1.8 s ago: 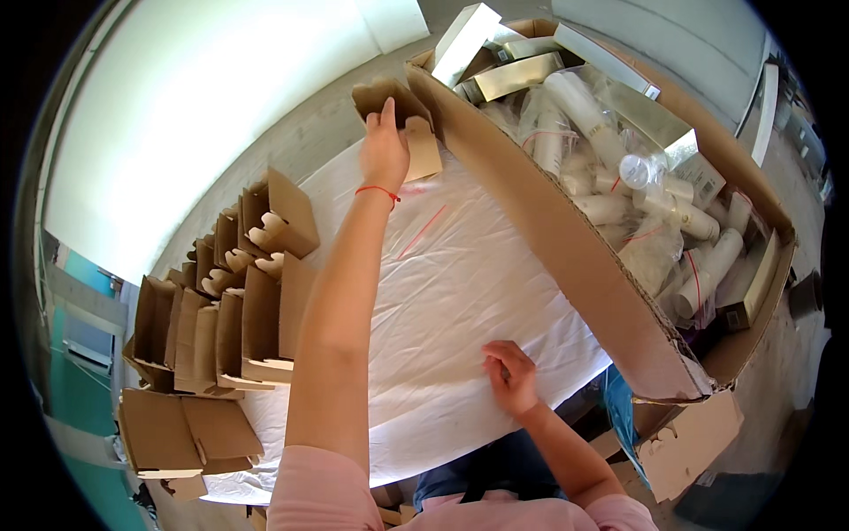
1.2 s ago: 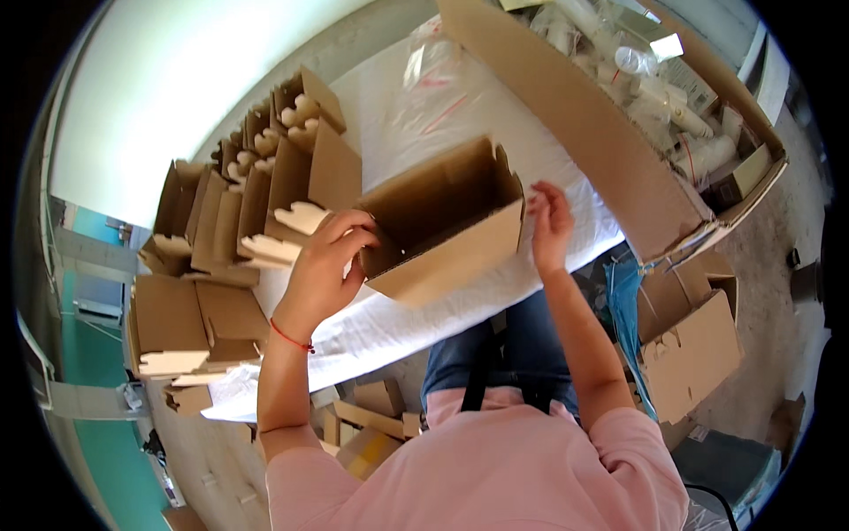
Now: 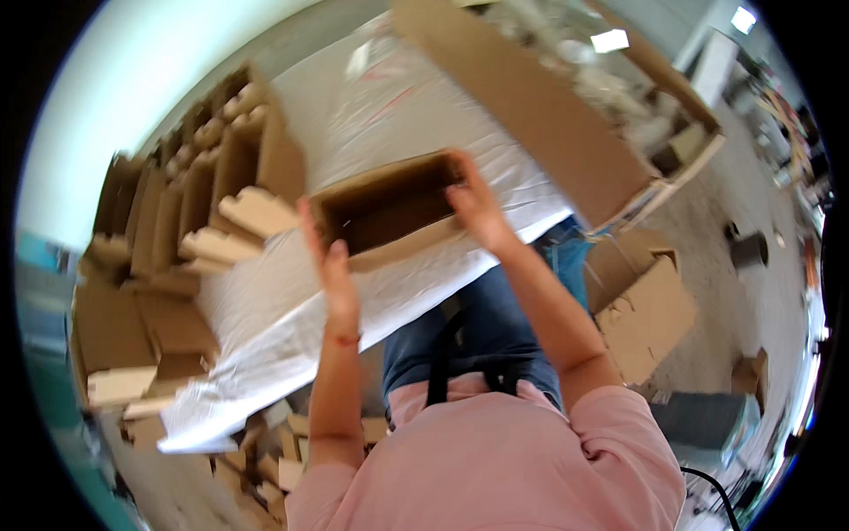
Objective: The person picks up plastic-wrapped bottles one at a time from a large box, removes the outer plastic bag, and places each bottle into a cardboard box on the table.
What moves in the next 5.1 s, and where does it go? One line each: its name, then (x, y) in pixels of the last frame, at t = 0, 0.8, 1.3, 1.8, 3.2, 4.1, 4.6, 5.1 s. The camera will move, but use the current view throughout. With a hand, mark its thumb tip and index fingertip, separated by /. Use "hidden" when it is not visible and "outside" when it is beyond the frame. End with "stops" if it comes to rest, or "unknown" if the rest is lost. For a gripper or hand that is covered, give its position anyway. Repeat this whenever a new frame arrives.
open brown cardboard box: (387, 210) (389, 203) (390, 204) (390, 200) (393, 211) (393, 211) (393, 211) (417, 201)
white bottle in clear plastic bag: (576, 52) (575, 48) (564, 46) (598, 10) (495, 281) (479, 304) (502, 216) (419, 225)
left hand: (337, 240)/(308, 200) (317, 228)/(325, 187) (319, 229)/(329, 189) (316, 215)/(317, 180) (485, 299)/(458, 230) (466, 295)/(465, 285) (338, 259)/(329, 240) (351, 249)/(351, 204)
right hand: (453, 194)/(445, 157) (580, 47)/(579, 30) (584, 61)/(579, 40) (670, 35)/(663, 26) (540, 259)/(522, 255) (497, 332)/(495, 283) (578, 241)/(590, 187) (446, 223)/(429, 207)

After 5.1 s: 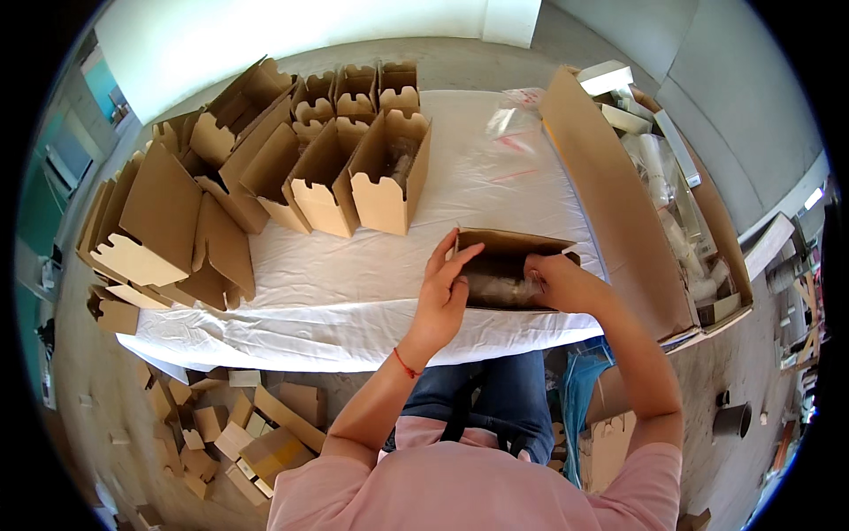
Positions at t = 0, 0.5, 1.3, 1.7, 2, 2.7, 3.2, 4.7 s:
open brown cardboard box: (512, 268) (513, 280) (468, 202) (445, 185) (443, 167) stops
open brown cardboard box: (398, 86) (398, 86) (398, 86) (398, 86) (398, 86) (399, 88) (408, 86) (526, 236)
white bottle in clear plastic bag: (501, 288) (489, 295) (469, 207) (455, 192) (454, 166) stops
left hand: (456, 281)/(479, 246) (465, 324)/(427, 228) (460, 259)/(411, 208) (458, 248)/(410, 217) (455, 257)/(453, 239) (398, 97)/(398, 79) (400, 84)/(396, 80) (422, 305)/(425, 281)
right hand: (534, 298)/(526, 279) (511, 287)/(504, 279) (590, 316)/(598, 295) (561, 330)/(567, 310) (553, 324)/(558, 306) (528, 308)/(529, 296) (526, 316)/(527, 302) (642, 194)/(657, 195)

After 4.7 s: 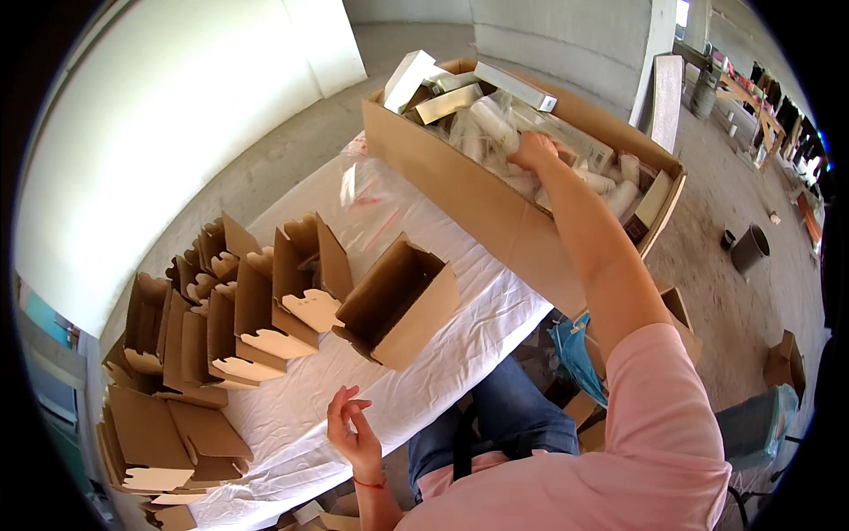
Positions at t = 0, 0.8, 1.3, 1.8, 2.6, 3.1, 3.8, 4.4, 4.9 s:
open brown cardboard box: (398, 301) (398, 301) (398, 301) (397, 317) (398, 305) (398, 306) (395, 308) (410, 298) (410, 281)
white bottle in clear plastic bag: (501, 129) (427, 388) (418, 404) (405, 280) (410, 311) (410, 315) (408, 312) (406, 308) (409, 294)
left hand: (354, 406)/(344, 387) (417, 395)/(438, 367) (426, 406)/(440, 380) (373, 342)/(363, 327) (388, 349)/(383, 347) (390, 352)/(386, 349) (388, 357)/(378, 349) (411, 363)/(349, 320) (421, 339)/(358, 317)
right hand: (508, 157)/(525, 145) (488, 392)/(480, 359) (467, 407)/(461, 361) (434, 269)/(425, 246) (440, 296)/(425, 290) (434, 280)/(423, 283) (395, 304)/(385, 294) (488, 302)/(482, 291) (487, 310)/(480, 302)

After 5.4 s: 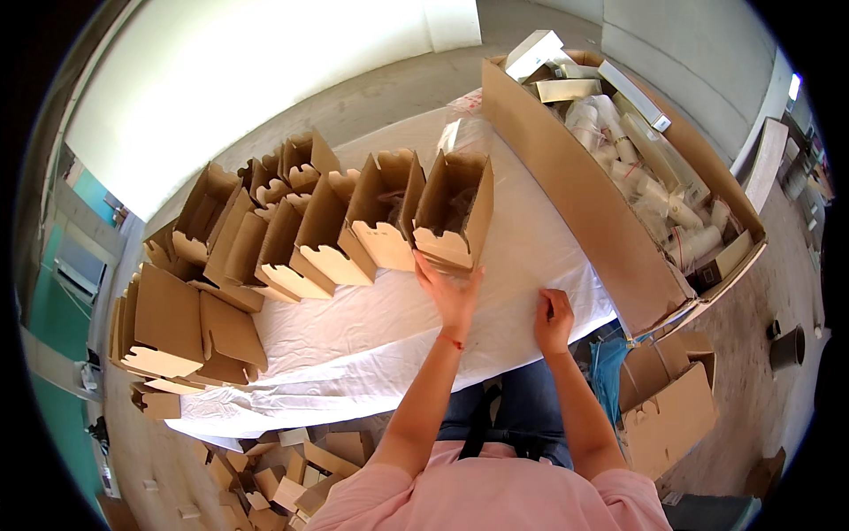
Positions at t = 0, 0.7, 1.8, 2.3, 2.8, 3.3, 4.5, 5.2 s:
open brown cardboard box: (385, 208) (385, 208) (385, 208) (385, 208) (416, 214) (406, 202) (387, 133) (387, 133)
open brown cardboard box: (454, 210) (465, 214) (465, 214) (465, 214) (465, 214) (465, 214) (463, 215) (431, 122)
open brown cardboard box: (332, 230) (332, 230) (359, 233) (356, 231) (363, 207) (357, 198) (347, 150) (347, 150)
white bottle in clear plastic bag: (393, 207) (393, 207) (393, 207) (393, 207) (423, 215) (413, 201) (402, 116) hidden
white bottle in clear plastic bag: (458, 212) (474, 215) (474, 215) (474, 215) (474, 215) (474, 215) (483, 179) (432, 109)
left hand: (475, 268)/(418, 250) (361, 208)/(349, 223) (369, 216)/(369, 224) (364, 193)/(360, 198) (396, 177)/(380, 189) (378, 188)/(365, 196) (439, 215)/(413, 236) (410, 115)/(402, 113)
right hand: (546, 300)/(542, 292) (547, 301)/(542, 292) (545, 301)/(540, 293) (545, 300)/(541, 293) (546, 302)/(541, 295) (543, 306)/(539, 297) (539, 326)/(534, 313) (540, 324)/(536, 312)

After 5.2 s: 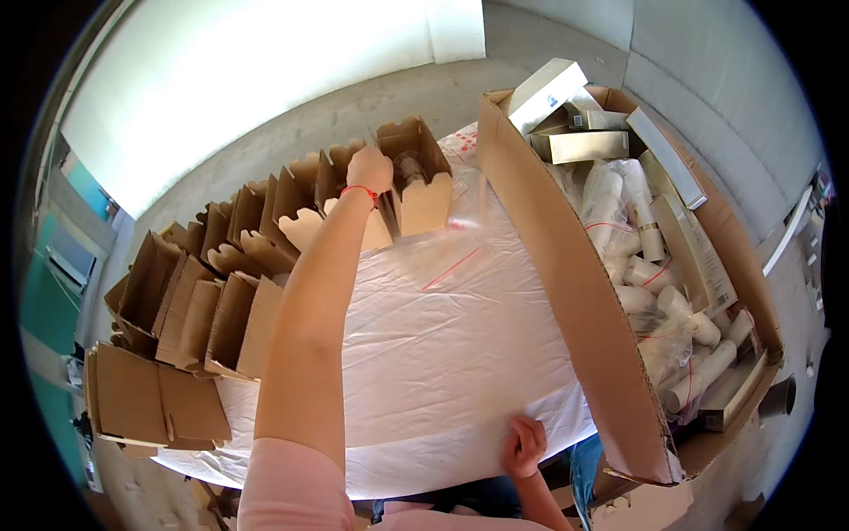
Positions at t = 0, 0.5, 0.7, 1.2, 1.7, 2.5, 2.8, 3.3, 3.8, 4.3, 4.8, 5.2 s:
open brown cardboard box: (244, 325) (265, 325) (261, 320) (391, 296) (464, 170) (464, 197) stops
open brown cardboard box: (199, 323) (199, 323) (199, 323) (199, 323) (199, 323) (232, 324) (256, 329) (356, 397) (364, 381) (364, 371) (376, 355) (302, 252)
left hand: (390, 163)/(381, 158) (237, 318)/(226, 305) (272, 357)/(266, 355) (377, 299)/(368, 298) (494, 156)/(485, 160) (221, 330)/(202, 316) (262, 366)/(265, 359) (355, 445)/(355, 434) (370, 442)/(359, 420) (337, 436)/(321, 389) (347, 417)/(352, 405) (298, 357)/(281, 348)
right hand: (516, 431)/(512, 422) (523, 423)/(517, 415) (524, 419)/(518, 413) (524, 417)/(519, 410) (512, 428)/(509, 418) (521, 419)/(515, 410) (524, 416)/(519, 410) (514, 405)/(514, 394) (430, 387)/(444, 355) (485, 387)/(490, 368) (494, 396)/(492, 385) (492, 398)/(489, 386)

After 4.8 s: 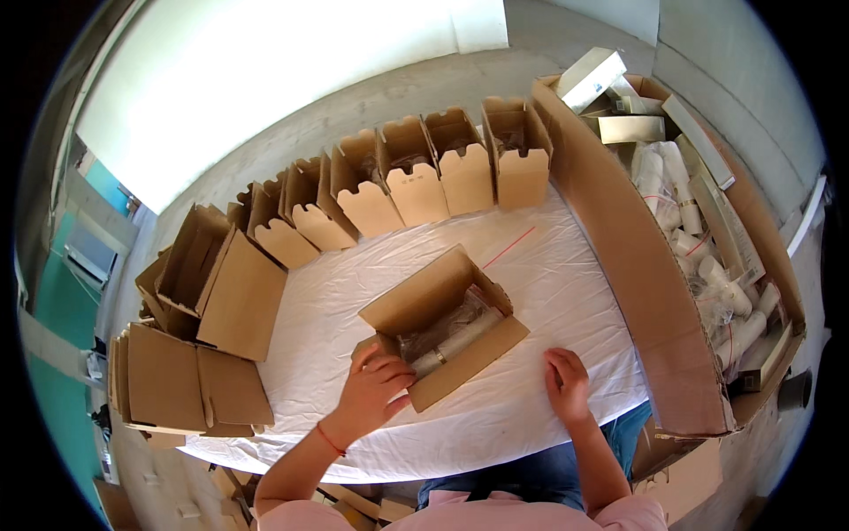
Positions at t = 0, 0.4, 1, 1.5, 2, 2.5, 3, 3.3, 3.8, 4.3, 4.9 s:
open brown cardboard box: (442, 327) (378, 217) (518, 81) (527, 93) stops
open brown cardboard box: (318, 202) (318, 202) (318, 202) (318, 202) (316, 206) (305, 231) (430, 400) (444, 406) (465, 408) (464, 412) (473, 399)
left hand: (410, 394)/(416, 382) (374, 327)/(356, 318) (549, 107)/(549, 101) (572, 135)/(571, 72) (309, 225)/(293, 199) (320, 257)/(320, 248) (401, 445)/(402, 446) (409, 445)/(406, 428) (449, 436)/(400, 392) (429, 406)/(405, 379) (422, 405)/(407, 371)
right hand: (550, 366)/(549, 355) (550, 368)/(547, 356) (547, 370)/(544, 359) (549, 368)/(545, 358) (557, 363)/(551, 357) (559, 355)/(555, 350) (535, 358)/(548, 320) (495, 335)/(484, 304) (540, 374)/(547, 370) (540, 401)/(544, 395) (560, 375)/(552, 386)

